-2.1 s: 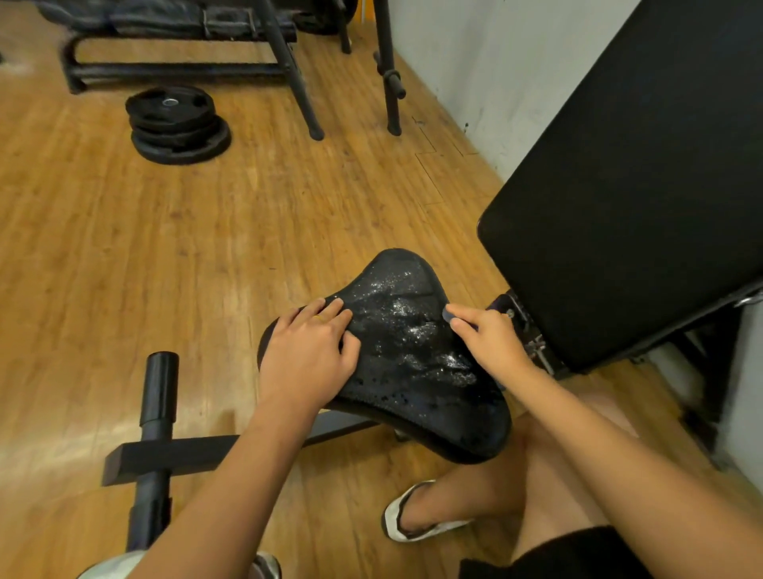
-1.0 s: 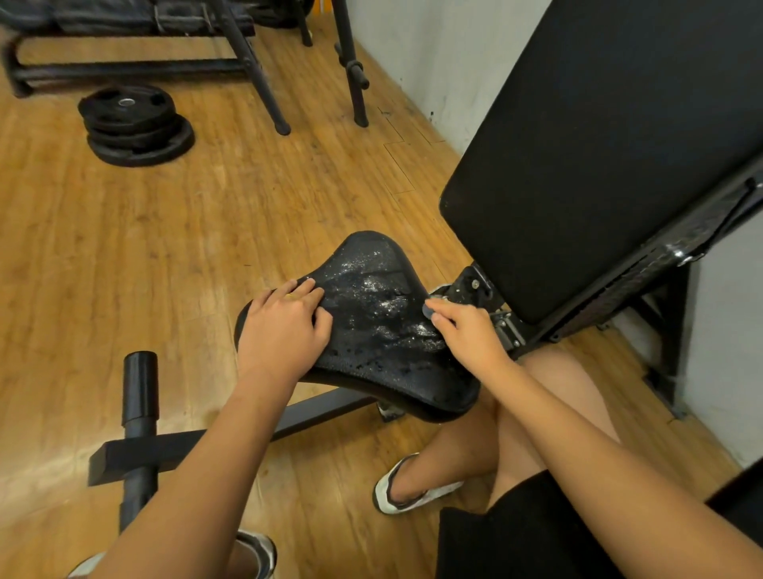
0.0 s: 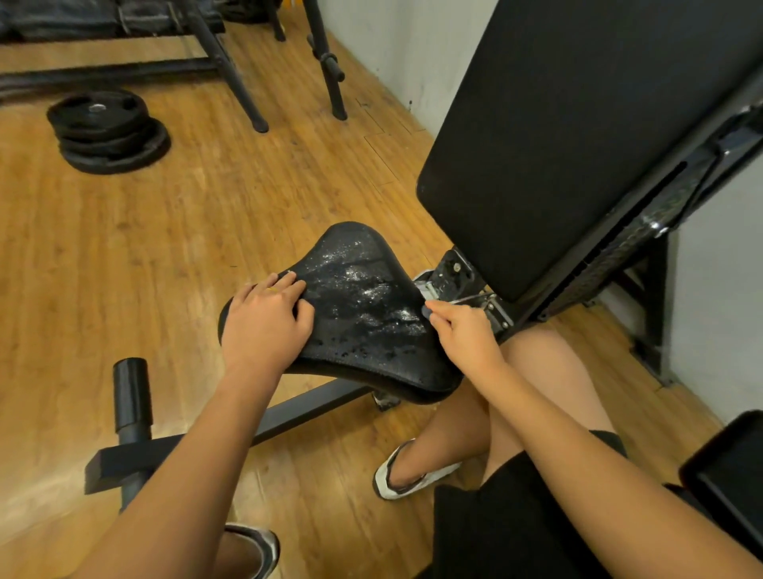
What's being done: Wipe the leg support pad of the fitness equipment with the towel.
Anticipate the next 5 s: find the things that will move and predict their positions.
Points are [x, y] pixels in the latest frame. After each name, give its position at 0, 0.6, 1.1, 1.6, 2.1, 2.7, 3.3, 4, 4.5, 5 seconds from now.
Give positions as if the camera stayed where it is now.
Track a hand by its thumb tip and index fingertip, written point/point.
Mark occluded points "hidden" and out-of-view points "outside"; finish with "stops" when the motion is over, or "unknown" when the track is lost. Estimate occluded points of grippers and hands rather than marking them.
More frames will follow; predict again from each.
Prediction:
small dark grey towel: [427, 312] [405, 374] [429, 376] [327, 351] [359, 366] [388, 365] hidden hidden [255, 356] [240, 334]
left hand: [298, 300]/[297, 285] [296, 300]/[295, 287] [297, 299]/[297, 287] [296, 303]/[298, 287] [345, 350]/[342, 336] [405, 365]/[375, 332] [339, 366]/[342, 335] [296, 381]/[319, 341] [239, 336]/[237, 313] [236, 320]/[244, 297]
right hand: [434, 316]/[426, 304] [394, 394]/[381, 369] [443, 394]/[432, 367] [338, 358]/[324, 329] [357, 396]/[356, 334] [408, 302]/[404, 286] [405, 306]/[404, 286] [406, 306]/[404, 286] [396, 312]/[394, 287] [391, 316]/[390, 290]

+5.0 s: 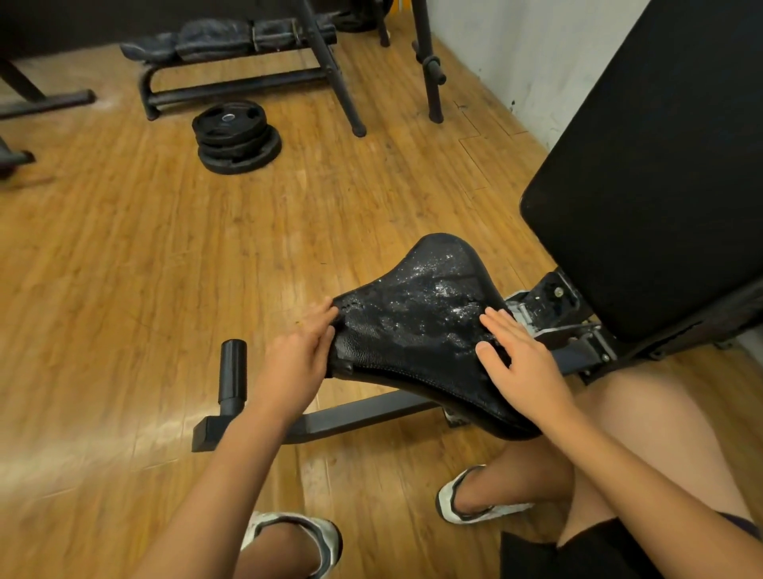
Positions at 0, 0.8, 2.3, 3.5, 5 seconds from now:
small dark grey towel: [333, 340] [342, 306] [391, 281] [428, 254] [453, 245]
left hand: [331, 327]/[338, 305] [341, 301]/[354, 285] [385, 283]/[400, 272] [423, 255]/[433, 248] [445, 244]/[458, 238]

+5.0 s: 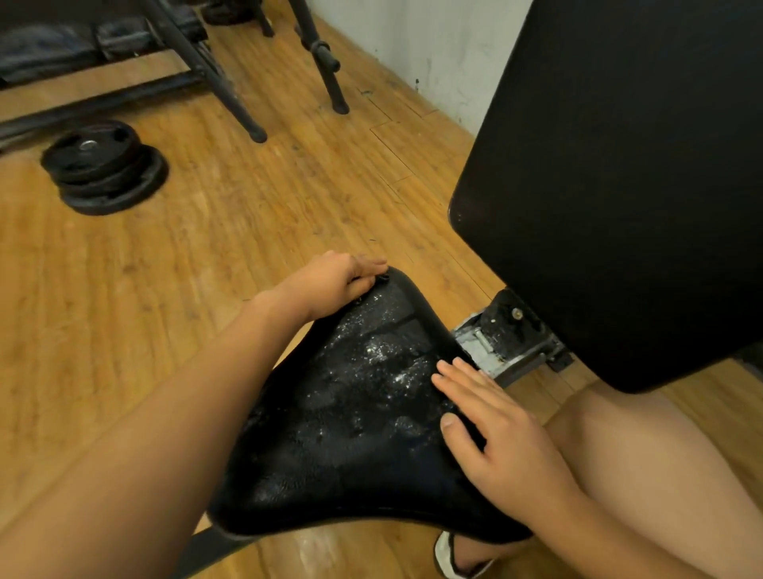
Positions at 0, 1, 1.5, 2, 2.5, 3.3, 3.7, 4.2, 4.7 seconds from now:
small dark grey towel: [380, 278] hidden hidden hidden hidden [313, 538] [254, 524] [285, 487] [398, 490]
left hand: [370, 281]/[385, 267] [230, 428]/[233, 396] [258, 434]/[247, 403] [269, 430]/[261, 402] [300, 474]/[290, 431] [306, 439]/[295, 390] [228, 475]/[250, 424] [245, 443]/[256, 405] [287, 441]/[261, 398]
right hand: [444, 414]/[428, 371] [445, 416]/[433, 376] [447, 414]/[434, 375] [448, 415]/[434, 375] [449, 413]/[434, 375] [448, 415]/[435, 375] [222, 567]/[234, 449] [310, 506]/[279, 460] [409, 520]/[387, 463]

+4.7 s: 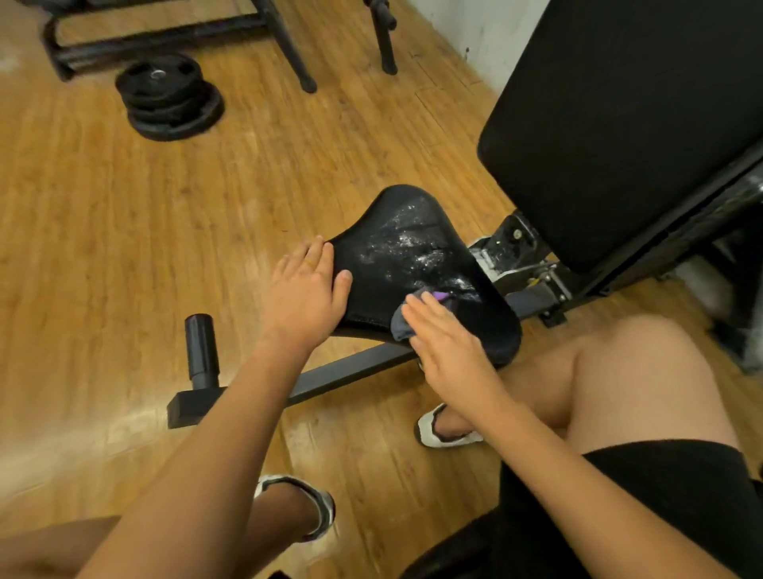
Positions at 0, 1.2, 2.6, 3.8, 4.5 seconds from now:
small dark grey towel: [411, 315] [475, 297] [450, 339] [440, 302] [446, 239]
right hand: [416, 331]/[406, 300] [477, 300]/[478, 280] [453, 349]/[455, 325] [441, 307]/[440, 280] [447, 239]/[450, 223]

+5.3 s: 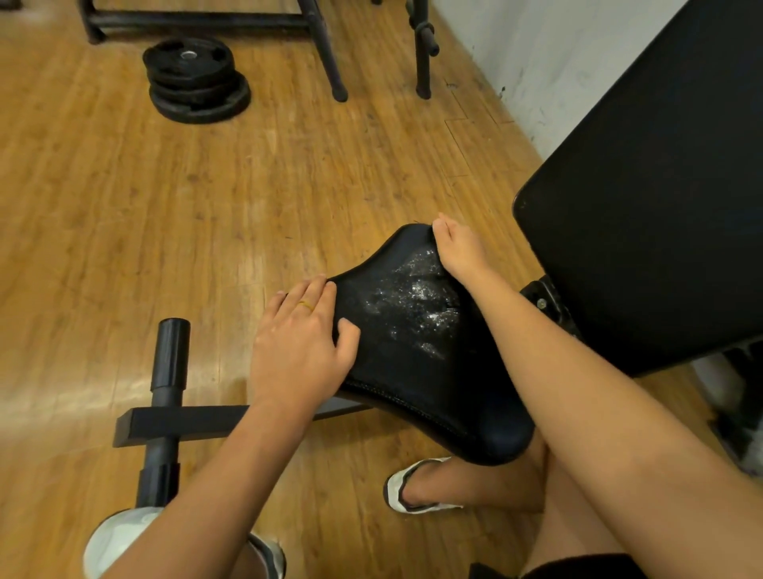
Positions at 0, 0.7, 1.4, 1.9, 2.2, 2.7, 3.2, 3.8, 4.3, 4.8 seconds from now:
small dark grey towel: [465, 290] [466, 285] [459, 279] [462, 287] [432, 234] [445, 268] [453, 350] [431, 369] [424, 377] [446, 340]
right hand: [439, 222]/[440, 216] [465, 285]/[474, 270] [463, 284]/[466, 267] [461, 291]/[465, 270] [436, 238]/[439, 221] [448, 273]/[450, 250] [458, 357]/[460, 322] [436, 374]/[434, 336] [430, 382]/[426, 342] [444, 346]/[447, 311]

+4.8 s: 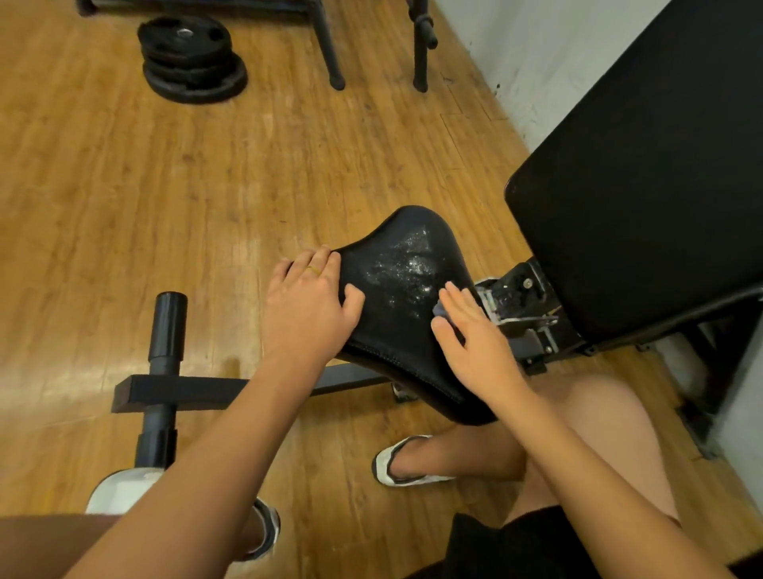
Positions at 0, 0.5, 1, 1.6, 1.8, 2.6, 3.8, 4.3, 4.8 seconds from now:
small dark grey towel: [440, 310] [422, 230] [430, 252] [439, 319] [429, 276] [429, 265] [408, 220] [417, 247] [411, 305]
right hand: [438, 316]/[441, 284] [427, 231]/[426, 214] [431, 254]/[432, 234] [445, 324]/[439, 294] [433, 277]/[431, 255] [430, 268]/[436, 248] [416, 219]/[416, 205] [424, 247]/[423, 228] [418, 306]/[414, 275]

